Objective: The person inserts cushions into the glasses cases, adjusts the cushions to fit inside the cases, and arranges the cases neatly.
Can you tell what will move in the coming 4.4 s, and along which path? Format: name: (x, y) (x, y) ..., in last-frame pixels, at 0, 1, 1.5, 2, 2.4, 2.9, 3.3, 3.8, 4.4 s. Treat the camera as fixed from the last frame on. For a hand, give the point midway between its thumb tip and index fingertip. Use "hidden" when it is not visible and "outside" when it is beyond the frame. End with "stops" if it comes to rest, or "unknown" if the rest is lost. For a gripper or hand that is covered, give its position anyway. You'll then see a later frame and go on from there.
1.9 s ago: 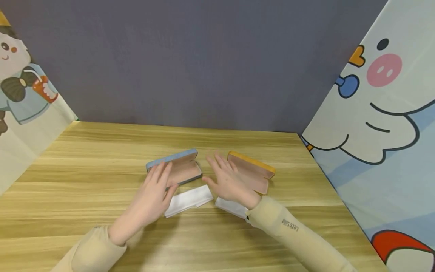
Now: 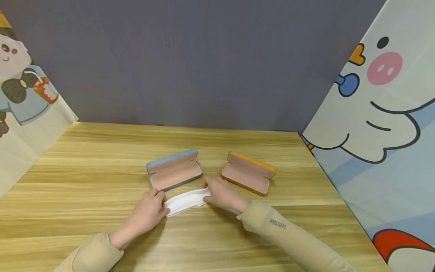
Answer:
white folded cloth cushion: (186, 201) (185, 192) (178, 179) (174, 173) (175, 176) stops
left hand: (168, 210) (164, 199) (156, 182) (154, 175) (153, 181) (155, 182) (155, 183) (154, 183) (149, 174)
right hand: (204, 195) (203, 182) (197, 170) (193, 164) (193, 166) (192, 167) (192, 166) (195, 166) (195, 163)

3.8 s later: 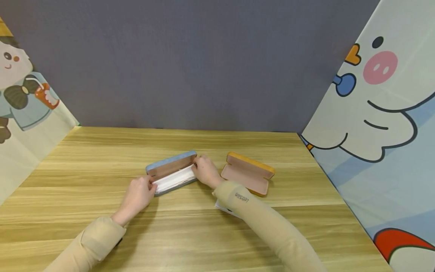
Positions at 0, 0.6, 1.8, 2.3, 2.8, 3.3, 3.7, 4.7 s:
left hand: (154, 185) (148, 176) (147, 172) (148, 173) (149, 176) (152, 178) stops
right hand: (194, 168) (194, 165) (193, 156) (194, 158) (194, 159) (194, 163) stops

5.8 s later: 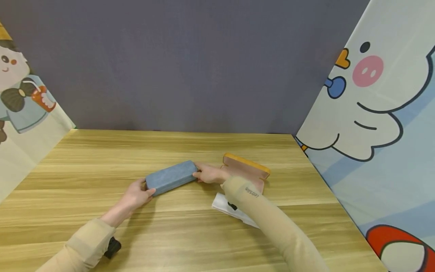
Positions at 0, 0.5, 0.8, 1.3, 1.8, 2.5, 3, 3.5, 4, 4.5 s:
white folded cloth cushion: (234, 212) (234, 212) (234, 212) (234, 212) (234, 212) (234, 212) (239, 210) (240, 210) (240, 211) (240, 203)
left hand: (150, 185) (149, 185) (159, 175) (189, 162) (219, 165) (229, 188) (226, 199) (224, 203) (224, 203) (224, 193)
right hand: (193, 167) (193, 168) (198, 163) (212, 161) (240, 173) (263, 209) (262, 220) (262, 222) (263, 219) (265, 210)

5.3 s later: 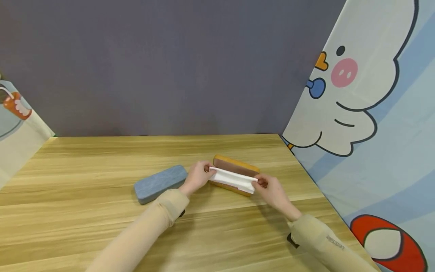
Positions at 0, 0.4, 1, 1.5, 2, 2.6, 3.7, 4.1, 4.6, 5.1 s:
left hand: (218, 172) (218, 168) (218, 172) (216, 172) (218, 170) (216, 157) (217, 158) (217, 159) (216, 162) (215, 165)

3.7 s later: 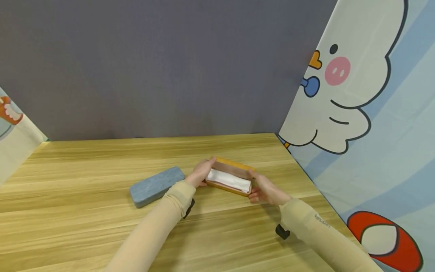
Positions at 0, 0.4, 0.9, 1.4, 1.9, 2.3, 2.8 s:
left hand: (214, 160) (214, 160) (213, 163) (212, 166) (213, 169) (212, 171) (213, 173)
right hand: (253, 177) (254, 179) (251, 183) (249, 184) (248, 185) stops

